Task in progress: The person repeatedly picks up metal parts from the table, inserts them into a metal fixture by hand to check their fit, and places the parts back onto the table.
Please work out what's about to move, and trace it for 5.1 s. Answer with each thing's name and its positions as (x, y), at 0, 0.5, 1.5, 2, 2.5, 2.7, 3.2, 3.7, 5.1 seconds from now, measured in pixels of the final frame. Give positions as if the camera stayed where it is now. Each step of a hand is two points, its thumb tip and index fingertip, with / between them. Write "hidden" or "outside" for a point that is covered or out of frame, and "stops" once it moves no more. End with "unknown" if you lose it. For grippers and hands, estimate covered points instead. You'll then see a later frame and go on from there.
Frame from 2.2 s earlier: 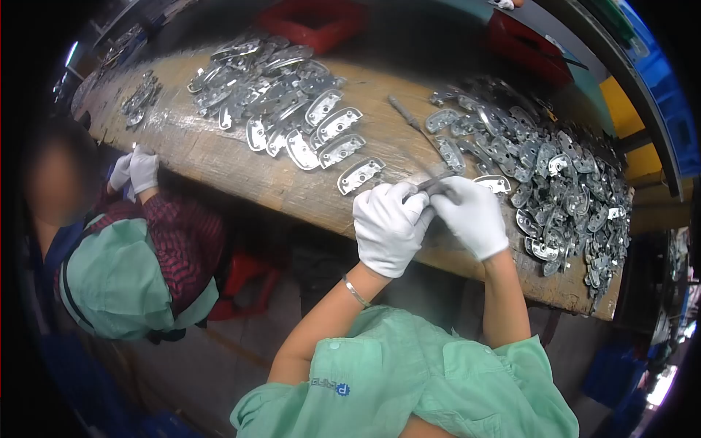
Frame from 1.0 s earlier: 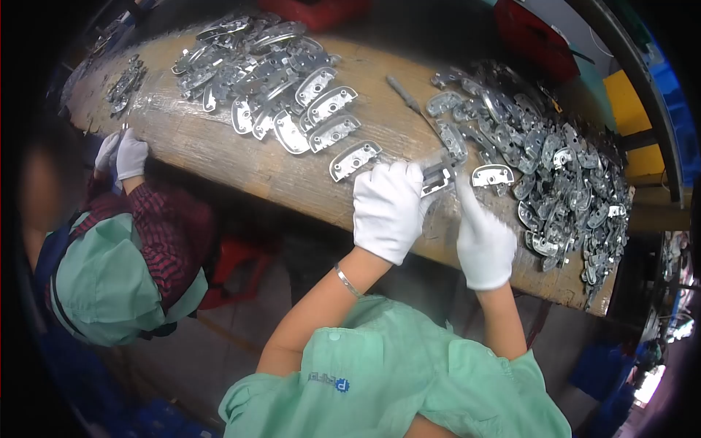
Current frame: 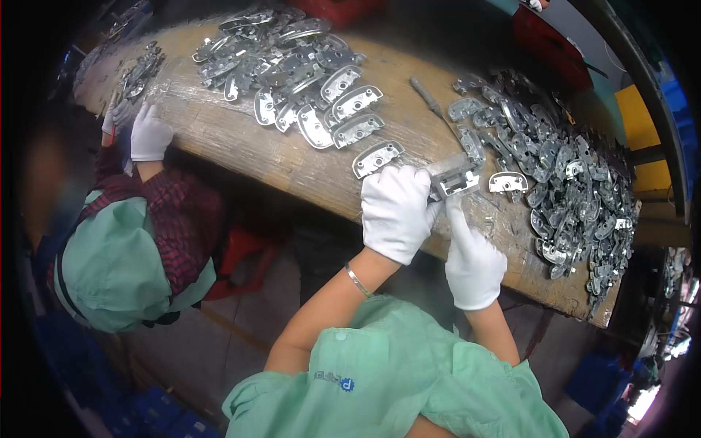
flat metal hand file: (442, 195) (438, 178) (441, 184) (512, 195) (520, 193) (519, 190) (499, 186) (504, 160) (476, 166)
curved metal plate: (456, 186) (458, 185) (458, 184) (441, 191) (382, 133) stops
curved metal plate: (508, 182) (508, 182) (508, 182) (505, 184) (501, 184) (501, 184) (475, 194) (456, 184) (457, 184)
left hand: (436, 197)/(423, 183) (437, 199)/(424, 184) (440, 201)/(426, 182) (437, 204)/(431, 180) (447, 216)/(458, 166) (479, 212)/(494, 167) (459, 210)/(449, 194) (443, 199)/(433, 174) (446, 196)/(434, 175)
right hand: (458, 231)/(448, 194) (457, 227)/(448, 186) (462, 228)/(449, 191) (505, 202)/(513, 183) (514, 196)/(519, 186) (515, 196)/(517, 188) (488, 199)/(487, 188) (500, 207)/(513, 174) (488, 210)/(483, 172)

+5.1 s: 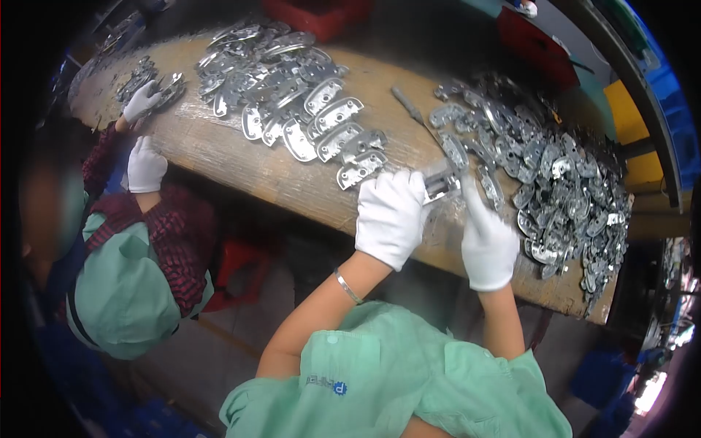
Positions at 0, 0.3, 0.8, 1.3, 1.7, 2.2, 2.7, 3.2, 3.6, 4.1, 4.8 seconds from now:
flat metal hand file: (457, 171) (451, 171) (422, 184) (426, 182) (428, 198) (432, 179) (495, 186) (494, 185) (518, 217) (470, 197) (449, 176)
curved metal plate: (439, 189) (433, 192) (440, 188) (440, 187) (441, 190) (437, 189) (441, 188) (367, 143) stops
curved metal plate: (490, 186) (490, 186) (490, 186) (490, 186) (490, 186) (490, 186) (489, 188) (489, 189) (495, 225) (441, 190) (438, 190)
left hand: (429, 201)/(416, 182) (423, 201)/(405, 179) (420, 205)/(406, 190) (419, 203)/(405, 191) (418, 205)/(407, 192) (423, 205)/(407, 191) (426, 204)/(421, 178) (362, 161)/(342, 124) (458, 238)/(469, 181) (438, 198)/(428, 171) (435, 202)/(419, 185)
right hand: (472, 213)/(464, 177) (464, 217)/(456, 181) (443, 229)/(429, 192) (452, 236)/(439, 197) (446, 239)/(434, 202) (450, 222)/(437, 183) (492, 213)/(504, 190) (495, 208)/(500, 196) (519, 217)/(511, 223) (477, 219)/(481, 181) (471, 222)/(458, 184)

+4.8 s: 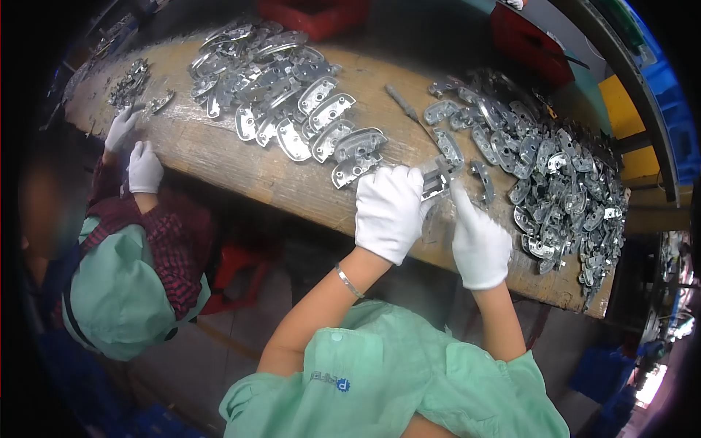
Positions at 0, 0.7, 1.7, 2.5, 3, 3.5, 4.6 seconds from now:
flat metal hand file: (445, 173) (444, 169) (449, 171) (421, 187) (418, 171) (494, 180) (453, 178)
curved metal plate: (434, 187) (435, 187) (433, 185) (438, 183) (438, 184) (391, 195) (313, 173)
curved metal plate: (482, 181) (482, 181) (482, 181) (482, 181) (482, 181) (484, 181) (426, 187)
left hand: (431, 199)/(415, 183) (428, 199)/(415, 179) (423, 201)/(407, 181) (417, 202)/(403, 186) (419, 201)/(405, 185) (407, 196)/(395, 175) (425, 216)/(414, 194)
right hand: (467, 219)/(454, 181) (464, 213)/(453, 176) (464, 216)/(454, 183) (444, 228)/(430, 193) (444, 221)/(430, 185) (483, 198)/(500, 178) (436, 195)/(445, 168)

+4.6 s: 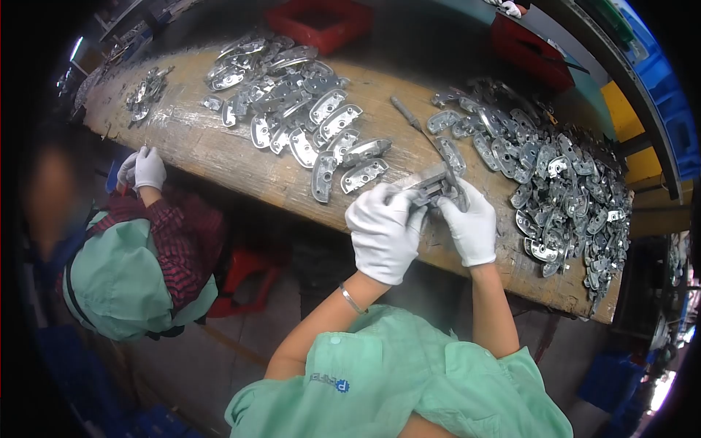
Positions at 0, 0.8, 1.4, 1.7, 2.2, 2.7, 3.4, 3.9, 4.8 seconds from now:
flat metal hand file: (455, 183) (443, 173) (445, 172) (447, 175) (426, 195) (426, 195) (424, 198) (489, 163) (473, 174)
curved metal plate: (429, 192) (433, 196) (435, 194) (434, 193) (440, 190) (440, 190) (440, 191) (437, 193) (356, 138)
curved metal plate: (451, 155) (451, 155) (451, 155) (451, 155) (451, 155) (451, 155) (451, 155) (451, 155) (458, 211)
left hand: (428, 219)/(417, 197) (425, 201)/(415, 187) (427, 205)/(413, 188) (427, 204)/(414, 181) (421, 203)/(404, 192) (421, 208)/(407, 190) (421, 205)/(407, 192) (426, 207)/(411, 185) (445, 228)/(442, 192)
right hand: (438, 199)/(447, 174) (462, 221)/(452, 188) (467, 209)/(455, 175) (467, 217)/(455, 183) (448, 234)/(433, 201) (448, 234)/(434, 201) (444, 239)/(430, 202) (478, 183)/(487, 151) (472, 212)/(467, 210)

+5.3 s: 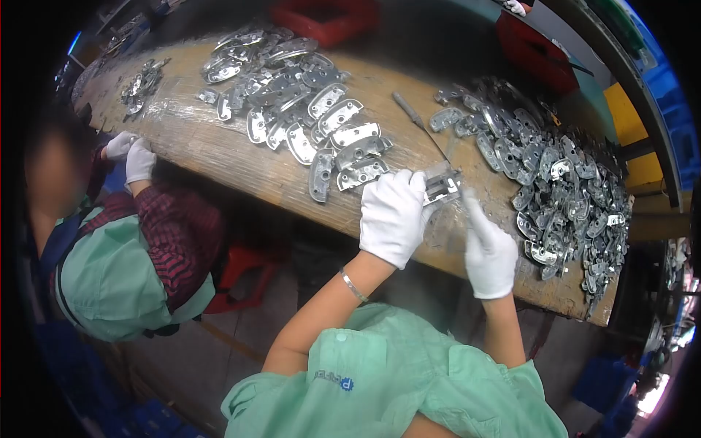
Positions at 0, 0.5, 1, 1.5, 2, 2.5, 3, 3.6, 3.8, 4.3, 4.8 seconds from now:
flat metal hand file: (457, 188) (448, 188) (453, 188) (450, 175) (448, 172) (428, 203) (424, 195) (427, 196) (427, 175) (450, 169) (432, 200)
left hand: (433, 204)/(418, 178) (433, 203)/(418, 188) (432, 202)/(420, 184) (434, 200)/(419, 186) (431, 204)/(419, 182) (422, 205)/(408, 191) (422, 204)/(407, 190) (423, 203)/(408, 189) (425, 207)/(408, 192) (427, 212)/(409, 193) (422, 212)/(411, 183)
right hand: (471, 226)/(469, 186) (468, 230)/(458, 199) (471, 225)/(461, 194) (471, 216)/(459, 183) (469, 215)/(459, 179) (446, 238)/(433, 206) (446, 236)/(433, 203) (448, 239)/(435, 202) (449, 216)/(439, 181) (457, 177)/(453, 173) (452, 241)/(438, 204)

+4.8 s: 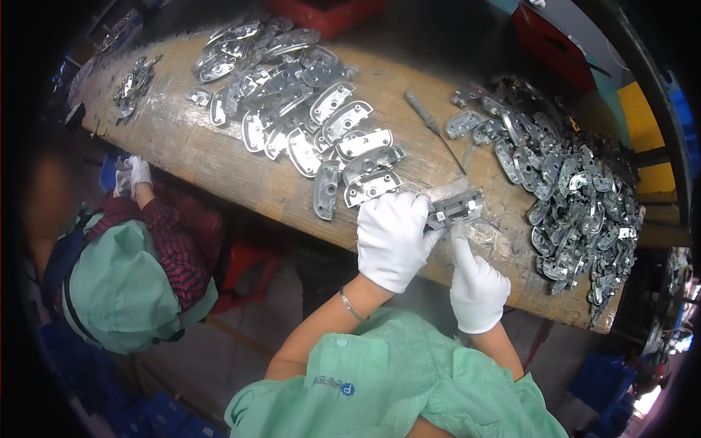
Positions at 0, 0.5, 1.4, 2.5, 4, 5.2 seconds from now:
flat metal hand file: (447, 217) (452, 109) (492, 201) (433, 202) (480, 211) (447, 219)
curved metal plate: (455, 210) (436, 220) (372, 160) stops
curved metal plate: (464, 124) (460, 127) (457, 211) (454, 212) (288, 175) (288, 175)
curved metal plate: (486, 131) (486, 131) (486, 131) (486, 131) (453, 204) (461, 203)
left hand: (436, 230)/(426, 200) (431, 238)/(429, 217) (447, 230)/(435, 201) (434, 221)/(418, 208) (448, 226)/(429, 188) (440, 225)/(429, 208)
right hand: (466, 260)/(453, 223) (476, 133)/(467, 113) (499, 223)/(501, 185) (457, 249)/(447, 214) (485, 254)/(490, 212) (467, 261)/(458, 224)

